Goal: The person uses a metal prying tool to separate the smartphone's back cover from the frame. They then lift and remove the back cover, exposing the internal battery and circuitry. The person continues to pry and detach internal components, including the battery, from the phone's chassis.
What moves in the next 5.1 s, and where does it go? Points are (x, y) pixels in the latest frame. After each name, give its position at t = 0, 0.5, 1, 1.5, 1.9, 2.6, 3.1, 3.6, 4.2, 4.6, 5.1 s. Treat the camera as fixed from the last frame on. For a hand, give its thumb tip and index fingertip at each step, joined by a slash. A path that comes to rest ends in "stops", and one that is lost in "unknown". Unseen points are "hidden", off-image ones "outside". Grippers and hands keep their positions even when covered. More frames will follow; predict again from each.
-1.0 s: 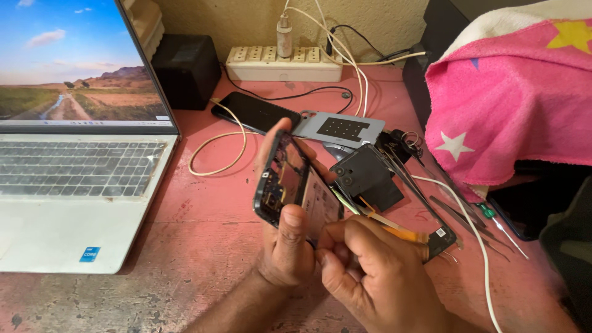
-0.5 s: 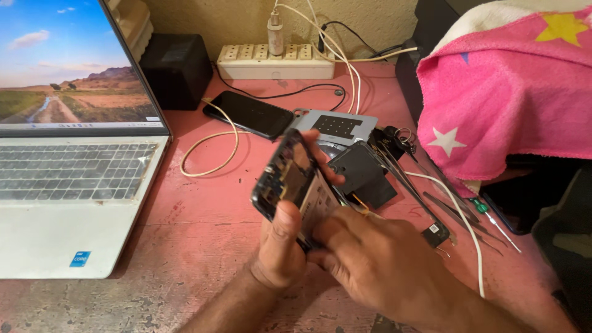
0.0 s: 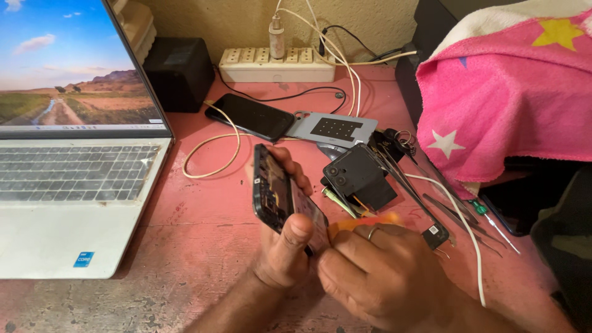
opened black smartphone with exposed battery: (289, 196) (291, 199) (295, 196) (293, 196) (284, 195) (311, 206) (326, 208) (331, 213) (356, 212) (348, 212) (364, 213)
left hand: (300, 231)/(288, 151) (290, 227)/(281, 150) (306, 234)/(287, 152) (303, 238)/(282, 155) (267, 203)/(263, 145) (360, 297)/(298, 169) (350, 229)/(335, 136) (344, 194)/(348, 183) (373, 208)/(361, 150) (356, 198)/(345, 143) (369, 211)/(367, 151)
right hand: (326, 264)/(345, 272) (316, 254)/(323, 224) (320, 278)/(314, 273) (318, 246)/(327, 221) (357, 217)/(355, 210) (366, 197)/(365, 239) (362, 215)/(373, 232) (364, 199)/(377, 183) (384, 183)/(391, 175) (388, 177)/(385, 162) (391, 179)/(394, 171)

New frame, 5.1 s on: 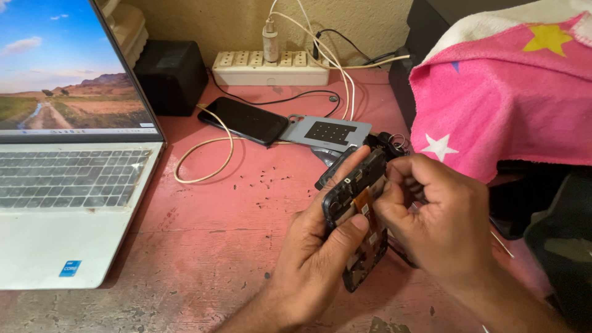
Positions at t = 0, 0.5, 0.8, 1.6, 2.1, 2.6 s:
opened black smartphone with exposed battery: (358, 217) (352, 219) (362, 221) (338, 212) (336, 216) (342, 220)
left hand: (363, 216)/(361, 156) (348, 204)/(349, 151) (366, 222)/(359, 155) (316, 196)/(315, 140) (329, 183)/(292, 134) (317, 172)/(326, 182)
right hand: (385, 184)/(388, 175) (383, 184)/(388, 162) (390, 171)/(395, 166) (365, 207)/(384, 184) (364, 200)/(369, 184) (365, 195)/(370, 179)

